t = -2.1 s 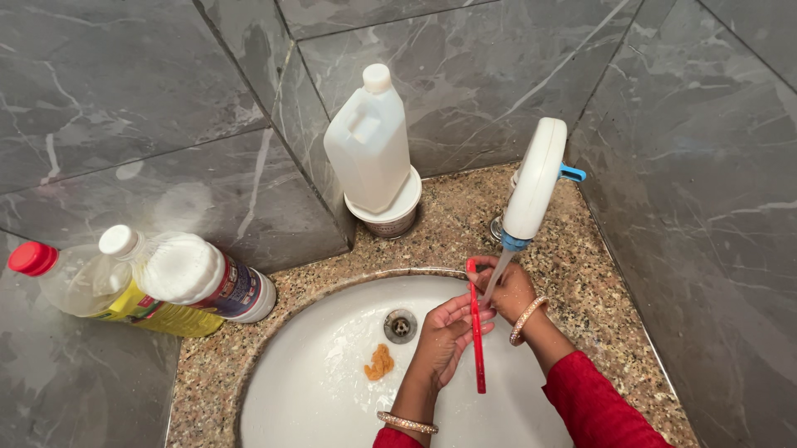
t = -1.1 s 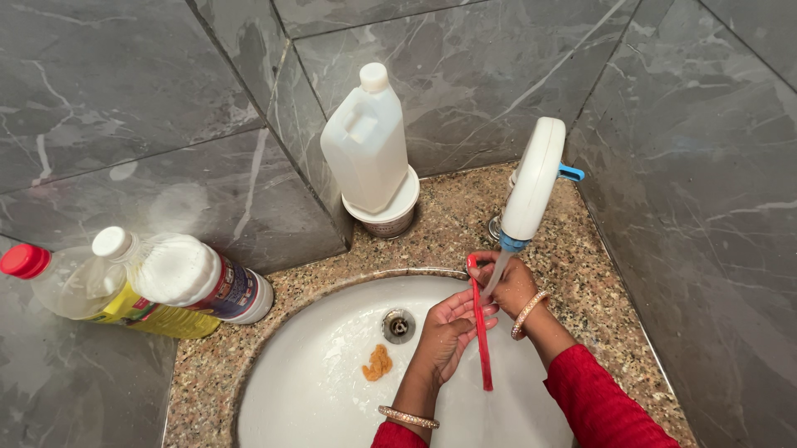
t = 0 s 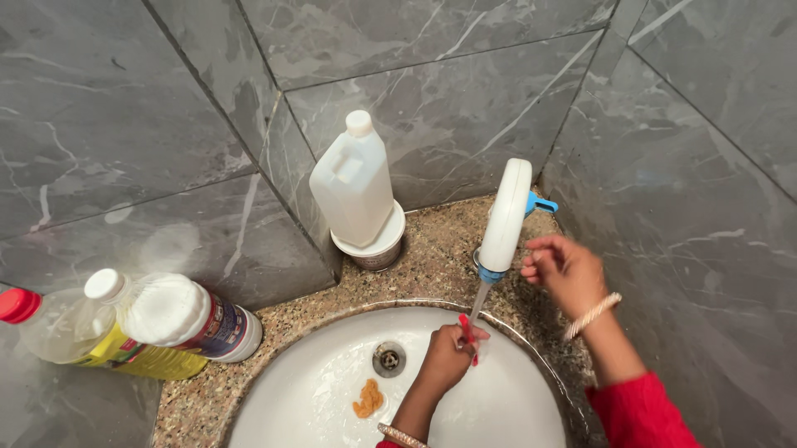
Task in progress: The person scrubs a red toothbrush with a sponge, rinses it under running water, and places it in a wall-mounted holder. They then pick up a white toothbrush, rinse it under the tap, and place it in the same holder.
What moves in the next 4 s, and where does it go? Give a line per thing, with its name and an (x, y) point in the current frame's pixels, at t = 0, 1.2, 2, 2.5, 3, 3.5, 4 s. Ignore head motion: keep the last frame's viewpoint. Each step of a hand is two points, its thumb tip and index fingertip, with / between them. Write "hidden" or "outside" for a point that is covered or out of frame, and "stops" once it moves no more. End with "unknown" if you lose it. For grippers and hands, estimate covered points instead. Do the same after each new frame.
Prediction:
red toothbrush: (470, 339) (461, 349) (416, 360) (398, 386) (351, 428) (279, 410) (390, 438)
blue tap handle: (543, 204) (539, 185) (536, 220) (533, 269) stops
left hand: (475, 345)/(484, 340) (482, 331)/(479, 331) (409, 378)/(414, 360) (383, 409)/(385, 401) outside/(339, 427) outside/(295, 429) outside/(362, 436)
right hand: (535, 254)/(525, 248) (530, 188)/(542, 180) (527, 206)/(530, 206) (462, 363)/(440, 370) (465, 364)/(422, 383) (469, 362)/(424, 379) (465, 355)/(415, 368)

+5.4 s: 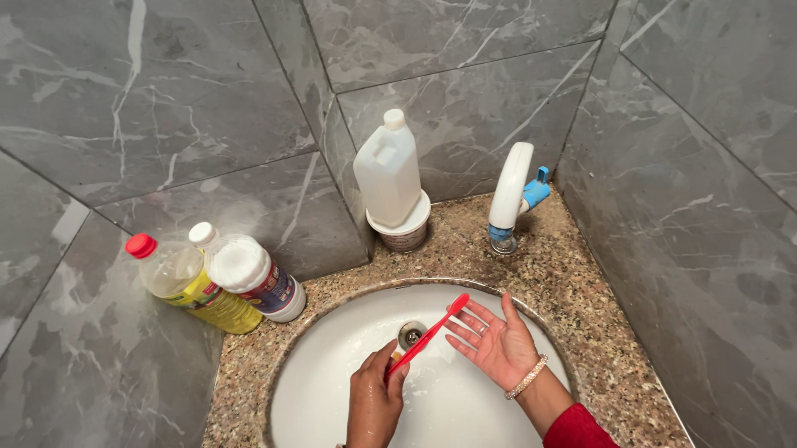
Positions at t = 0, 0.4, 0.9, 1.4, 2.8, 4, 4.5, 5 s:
red toothbrush: (423, 340) (422, 336) (345, 306) (439, 335) hidden hidden hidden hidden
left hand: (403, 365)/(395, 344) (400, 361)/(395, 344) (373, 353)/(374, 337) (418, 368)/(416, 360) outside unknown
right hand: (508, 290)/(462, 302) (509, 291)/(462, 301) (515, 283)/(480, 301) (492, 273)/(446, 285) outside unknown

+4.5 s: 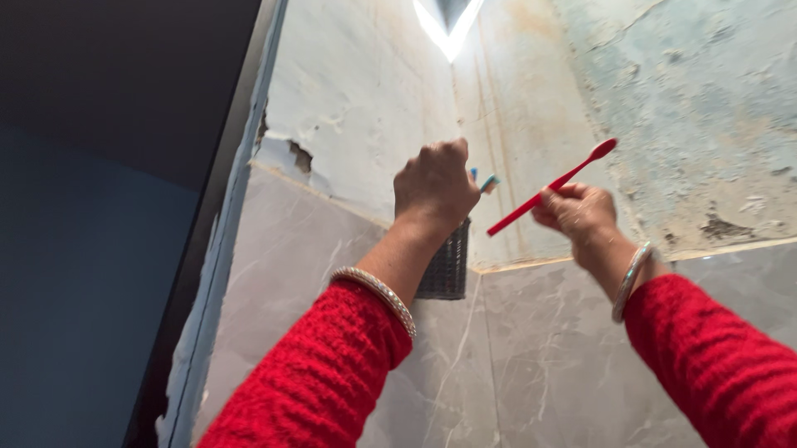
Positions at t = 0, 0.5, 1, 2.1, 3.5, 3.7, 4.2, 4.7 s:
red toothbrush: (549, 190) (475, 183) (436, 199) stops
left hand: (461, 173)/(458, 170) (440, 194)/(436, 185) (442, 202)/(436, 197) (430, 222)/(433, 217) (422, 213)/(429, 209) (423, 215)/(429, 211) (427, 225)/(430, 215) (454, 305)/(442, 270)
right hand: (540, 191)/(540, 193) (485, 184)/(489, 172) (458, 212)/(452, 215) (487, 202)/(468, 187) (488, 196)/(477, 174) (483, 195)/(474, 173) (510, 205)/(480, 175) (509, 251)/(492, 235)

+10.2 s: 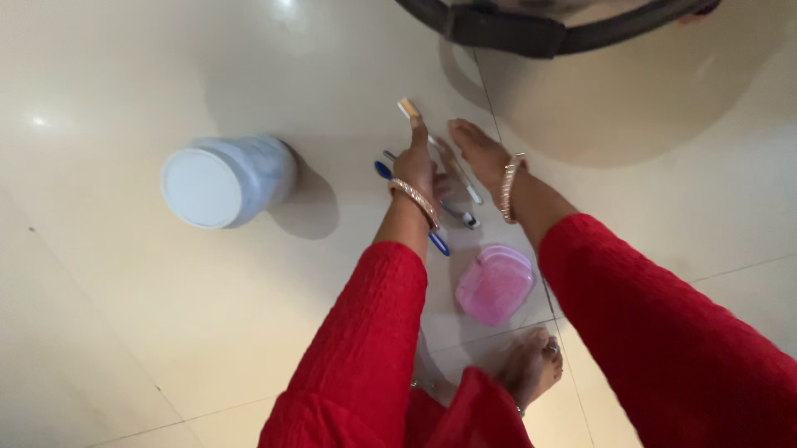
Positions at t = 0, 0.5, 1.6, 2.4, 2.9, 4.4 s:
white toothbrush with orange bristles: (441, 149) (426, 223) (598, 418) hidden hidden hidden
left hand: (414, 115)/(437, 148) (412, 219)/(426, 223) outside unknown
right hand: (457, 127)/(452, 129) (439, 252)/(441, 234) outside unknown

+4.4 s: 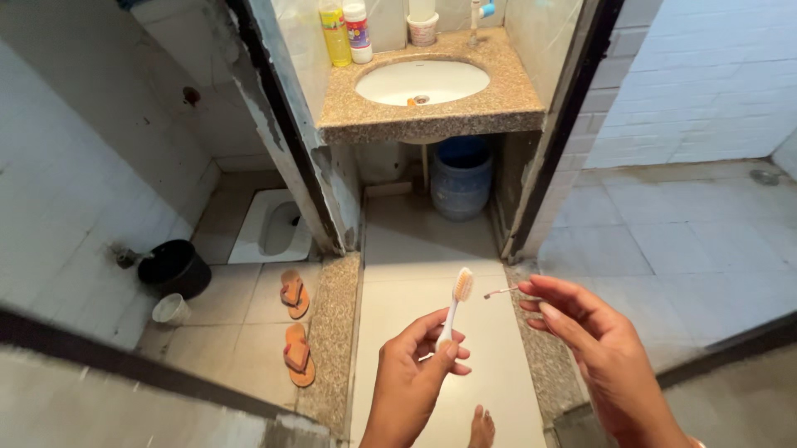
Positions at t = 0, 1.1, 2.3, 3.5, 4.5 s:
white toothbrush with orange bristles: (445, 336) (441, 95) (465, 39) (458, 60) (451, 61)
blue tap handle: (488, 7) (488, 7) outside outside outside
left hand: (454, 346)/(454, 314) (443, 94)/(445, 92) (470, 29)/(472, 34) (460, 66)/(462, 63) (457, 60)/(460, 61)
right hand: (550, 313)/(532, 288) (481, 77)/(482, 72) (513, 16)/(527, 11) (463, 45)/(462, 50) (469, 38)/(461, 44)

